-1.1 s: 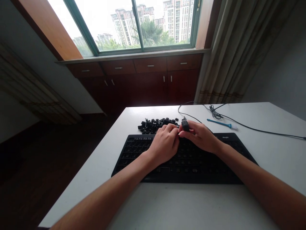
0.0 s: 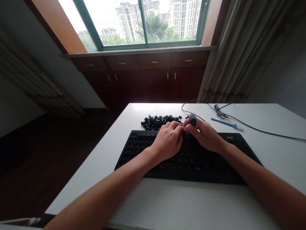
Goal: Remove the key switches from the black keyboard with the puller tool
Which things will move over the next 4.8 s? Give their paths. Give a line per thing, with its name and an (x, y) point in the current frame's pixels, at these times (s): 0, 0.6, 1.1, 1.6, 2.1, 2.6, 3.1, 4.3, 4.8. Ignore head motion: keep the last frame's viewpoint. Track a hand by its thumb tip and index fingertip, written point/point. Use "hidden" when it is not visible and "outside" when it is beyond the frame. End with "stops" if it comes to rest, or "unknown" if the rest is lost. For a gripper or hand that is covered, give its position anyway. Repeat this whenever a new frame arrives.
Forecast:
dark gray key puller tool: (192, 121) (187, 125) (192, 124) (203, 116) (210, 113) (205, 116) (212, 120) (216, 119) (218, 126)
left hand: (182, 134)/(185, 130) (182, 135)/(183, 131) (182, 134)/(184, 131) (182, 134)/(185, 131) (193, 143)/(192, 139) (187, 134)/(188, 129) (189, 137)/(191, 133) stops
right hand: (187, 127)/(185, 128) (183, 133)/(183, 131) (185, 129)/(187, 127) (198, 115)/(197, 121) (206, 108)/(202, 117) (200, 111)/(198, 118) (205, 122)/(204, 123) (228, 104)/(222, 110) (223, 109)/(220, 106)

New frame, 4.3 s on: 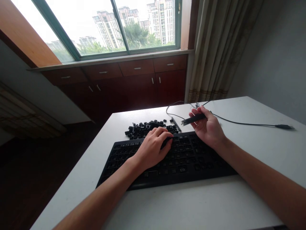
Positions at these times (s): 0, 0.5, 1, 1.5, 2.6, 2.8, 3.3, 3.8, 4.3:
dark gray key puller tool: (194, 119) (196, 126) (194, 126) (193, 129) (182, 134) (174, 138) (193, 131) (189, 131) (207, 120)
left hand: (171, 141)/(174, 136) (171, 142)/(173, 138) (171, 141)/(174, 138) (171, 141)/(173, 138) (173, 142)/(171, 136) (175, 146)/(173, 134) (178, 153)/(179, 136) (174, 148)/(178, 142) (174, 148)/(177, 144)
right hand: (201, 104)/(198, 110) (197, 110)/(195, 106) (197, 106)/(197, 107) (199, 108)/(202, 119) (189, 114)/(182, 128) (187, 117)/(182, 128) (196, 108)/(190, 119) (192, 122)/(184, 114) (188, 114)/(190, 112)

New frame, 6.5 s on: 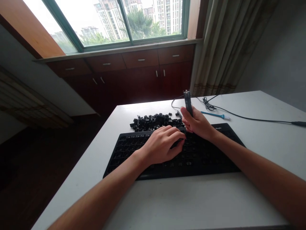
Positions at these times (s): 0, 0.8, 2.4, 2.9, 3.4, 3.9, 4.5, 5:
dark gray key puller tool: (189, 107) (199, 105) hidden (196, 103) (203, 104) (194, 106) (199, 106) (205, 102)
left hand: (182, 143)/(185, 140) (182, 143)/(185, 139) (182, 143)/(185, 140) (182, 143)/(186, 139) (182, 142)/(187, 135) (183, 139)/(184, 134) (180, 137)/(183, 133) (179, 134)/(182, 126)
right hand: (183, 110)/(185, 116) (186, 110)/(192, 116) unknown

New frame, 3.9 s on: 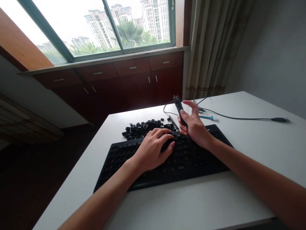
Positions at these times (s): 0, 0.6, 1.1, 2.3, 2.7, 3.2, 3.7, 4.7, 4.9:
dark gray key puller tool: (180, 111) (185, 111) (190, 107) (187, 119) (187, 120) (184, 121) (182, 124) (190, 127) (189, 127)
left hand: (173, 144)/(175, 138) (171, 142)/(174, 137) (169, 140)/(172, 131) (171, 143)/(173, 136) (172, 143)/(174, 136) (172, 144)/(175, 136) (172, 144)/(174, 137) stops
right hand: (181, 110)/(182, 104) (187, 122)/(179, 104) (189, 105)/(185, 103) (176, 111)/(183, 125) (178, 110)/(185, 124) (174, 114)/(182, 127) (176, 112)/(181, 127) (181, 126)/(183, 130) (179, 128)/(180, 132)

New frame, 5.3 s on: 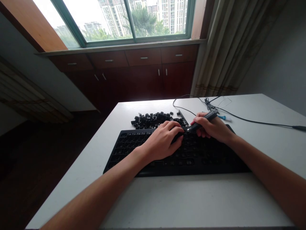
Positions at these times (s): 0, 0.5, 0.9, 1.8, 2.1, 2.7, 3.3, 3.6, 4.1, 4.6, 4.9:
dark gray key puller tool: (203, 121) (208, 120) (208, 118) (217, 114) (215, 112) (204, 118) (201, 128) (205, 127) (213, 121) (218, 111) (218, 114)
black keyboard: (178, 150) (178, 150) (178, 150) (178, 150) (178, 150) (178, 150) (181, 150) (190, 152) (201, 155) stops
left hand: (182, 138)/(185, 132) (204, 136)/(202, 114) (203, 132)/(202, 114) (198, 132)/(194, 128) (185, 119)/(185, 116) (144, 116)/(133, 119) (132, 128)/(124, 134) (136, 129)/(132, 134) (148, 134)/(141, 137) (151, 125)/(142, 130) (159, 129)/(147, 134)
right hand: (194, 119)/(193, 125) (197, 118)/(195, 123) (198, 118)/(197, 124) (210, 108)/(206, 114) (210, 106)/(206, 111) (194, 117)/(190, 110) (189, 139)/(191, 127) (195, 140)/(195, 126) (200, 129)/(200, 123) (207, 110)/(200, 106) (203, 106)/(202, 107)

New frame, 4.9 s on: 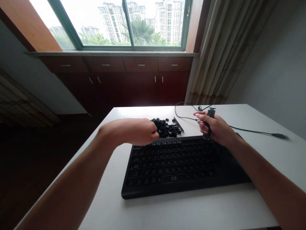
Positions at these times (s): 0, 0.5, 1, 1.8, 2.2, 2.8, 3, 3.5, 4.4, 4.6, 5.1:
dark gray key puller tool: (209, 123) (208, 123) (202, 128) (196, 130) (190, 128) (192, 129) (189, 127) (188, 123) (188, 122) (189, 121) (195, 130)
left hand: (156, 135)/(144, 141) (169, 137)/(164, 142) (157, 144)/(155, 148) stops
right hand: (197, 115)/(195, 115) (210, 103)/(199, 109) (200, 110)/(199, 119) (196, 117)/(197, 124) (191, 116)/(186, 119) (195, 116)/(190, 119) (196, 114)/(192, 121) (193, 117)/(191, 122) (196, 113)/(189, 120) (197, 113)/(192, 118) (200, 117)/(203, 114)

